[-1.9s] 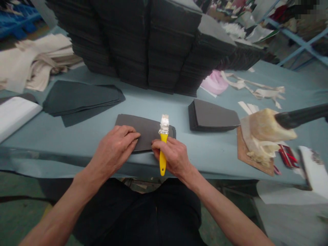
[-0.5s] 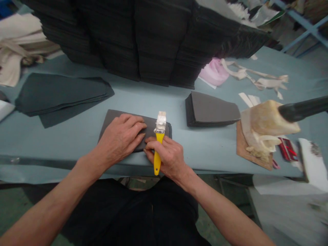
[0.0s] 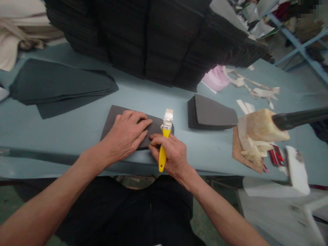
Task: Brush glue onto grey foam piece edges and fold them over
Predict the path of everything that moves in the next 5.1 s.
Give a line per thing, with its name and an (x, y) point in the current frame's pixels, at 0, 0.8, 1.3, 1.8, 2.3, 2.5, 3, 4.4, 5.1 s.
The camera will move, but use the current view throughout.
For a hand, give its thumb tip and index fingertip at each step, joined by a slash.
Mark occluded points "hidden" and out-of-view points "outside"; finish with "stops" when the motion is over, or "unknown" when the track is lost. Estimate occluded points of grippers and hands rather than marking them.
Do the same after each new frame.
yellow-handled glue brush: (165, 139) (165, 127) (170, 123) (178, 119) (156, 122) (155, 123) (172, 123) (171, 130) (172, 128)
left hand: (146, 131)/(151, 122) (147, 132)/(151, 123) (147, 132)/(152, 121) (148, 132)/(151, 120) (145, 131)/(145, 130) (143, 129)/(145, 127) (144, 129)/(149, 121) (154, 135)/(152, 118) (144, 133)/(135, 113)
right hand: (152, 143)/(151, 147) (154, 133)/(153, 131) (158, 130)/(160, 129) (165, 123)/(164, 123) (147, 124)/(144, 118) (147, 126)/(143, 119) (161, 127)/(159, 118) (162, 131)/(159, 132) (163, 130)/(160, 132)

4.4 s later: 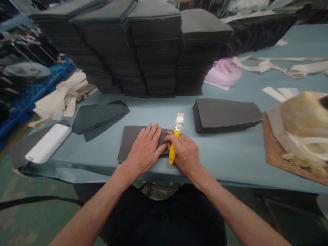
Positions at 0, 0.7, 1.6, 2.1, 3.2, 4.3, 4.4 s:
yellow-handled glue brush: (176, 138) (177, 136) (186, 139) (188, 148) (188, 155) (190, 157) (189, 158)
left hand: (162, 144)/(160, 129) (152, 144)/(144, 127) (124, 163)/(115, 144) (125, 164)/(121, 152) (122, 163)/(122, 152) (97, 123)/(97, 124) (96, 122)/(97, 124)
right hand: (167, 140)/(165, 141) (168, 140)/(166, 141) (170, 146)/(174, 140) (173, 152)/(178, 146) (174, 159)/(177, 153) (173, 160)/(178, 157) (173, 160)/(178, 157)

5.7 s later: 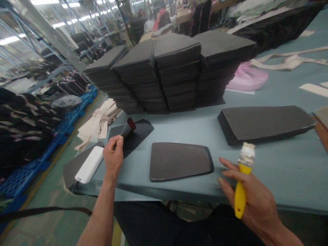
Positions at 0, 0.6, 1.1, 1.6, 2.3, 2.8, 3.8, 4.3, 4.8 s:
yellow-handled glue brush: (244, 178) (157, 143) (153, 141) (156, 142) (211, 143) (225, 153) stops
dark tapered fabric piece: (126, 131) (131, 157) (133, 160) (137, 158) (166, 155) (179, 160) (173, 159) stops
left hand: (121, 138)/(123, 139) (135, 164)/(138, 160) (126, 163)/(123, 159) (128, 159)/(124, 162) (146, 160)/(146, 156) (157, 163)/(159, 159) (159, 161)/(158, 158) unknown
right hand: (220, 177)/(222, 175) (141, 154)/(148, 146) (147, 150)/(147, 145) (151, 151)/(148, 147) (196, 151)/(203, 148) (206, 157)/(215, 156) (209, 156)/(218, 157) stops

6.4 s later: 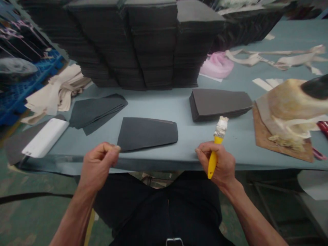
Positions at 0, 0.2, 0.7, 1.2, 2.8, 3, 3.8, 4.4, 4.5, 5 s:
yellow-handled glue brush: (217, 147) (221, 148) (222, 148) (218, 146) (231, 147) (261, 144) (289, 122) (269, 118) (262, 120) (245, 119)
left hand: (123, 148)/(114, 161) (156, 174)/(152, 175) (151, 151)/(144, 173) (148, 163)/(149, 181) (164, 141)/(172, 120) (199, 126)/(202, 117) (215, 99)/(213, 103) (206, 98)/(213, 103) stops
right hand: (197, 149)/(201, 152) (201, 150)/(206, 153) (203, 149)/(207, 152) (200, 148)/(204, 150) (217, 145)/(214, 145) (261, 142)/(241, 132) (290, 111)/(273, 119) (258, 108)/(248, 114) (248, 111)/(241, 116) (233, 114)/(225, 114)

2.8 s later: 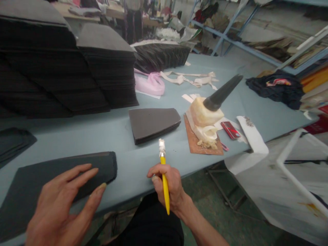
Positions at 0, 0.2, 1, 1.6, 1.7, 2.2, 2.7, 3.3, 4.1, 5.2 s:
yellow-handled glue brush: (165, 175) (183, 167) (198, 139) (184, 140) (180, 143) (170, 143) (161, 148) (152, 151) (171, 143) (188, 129)
left hand: (91, 192)/(89, 167) (131, 161)/(134, 149) (149, 123)/(151, 125) (141, 123)/(151, 125) (141, 123)/(151, 125) (139, 124)/(152, 125) (140, 124)/(152, 126) (139, 125)/(152, 126) (149, 124)/(154, 123) (151, 124)/(153, 123)
right hand: (152, 177)/(149, 177) (181, 167)/(170, 157) (195, 131)/(191, 137) (174, 133)/(173, 137) (169, 137)/(169, 140) (160, 141)/(157, 138) (149, 143)/(146, 143) (141, 144)/(139, 145) (161, 136)/(159, 138) (182, 123)/(179, 127)

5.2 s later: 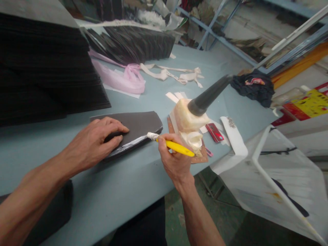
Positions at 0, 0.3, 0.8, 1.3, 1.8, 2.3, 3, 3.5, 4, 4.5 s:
yellow-handled glue brush: (170, 144) (174, 135) (187, 128) (175, 113) (166, 111) (165, 110) (162, 109) (163, 108) (165, 106) (173, 108)
right hand: (162, 137)/(159, 141) (166, 129)/(164, 134) (177, 121)/(175, 127) (167, 105)/(165, 112) (156, 103)/(157, 110) stops

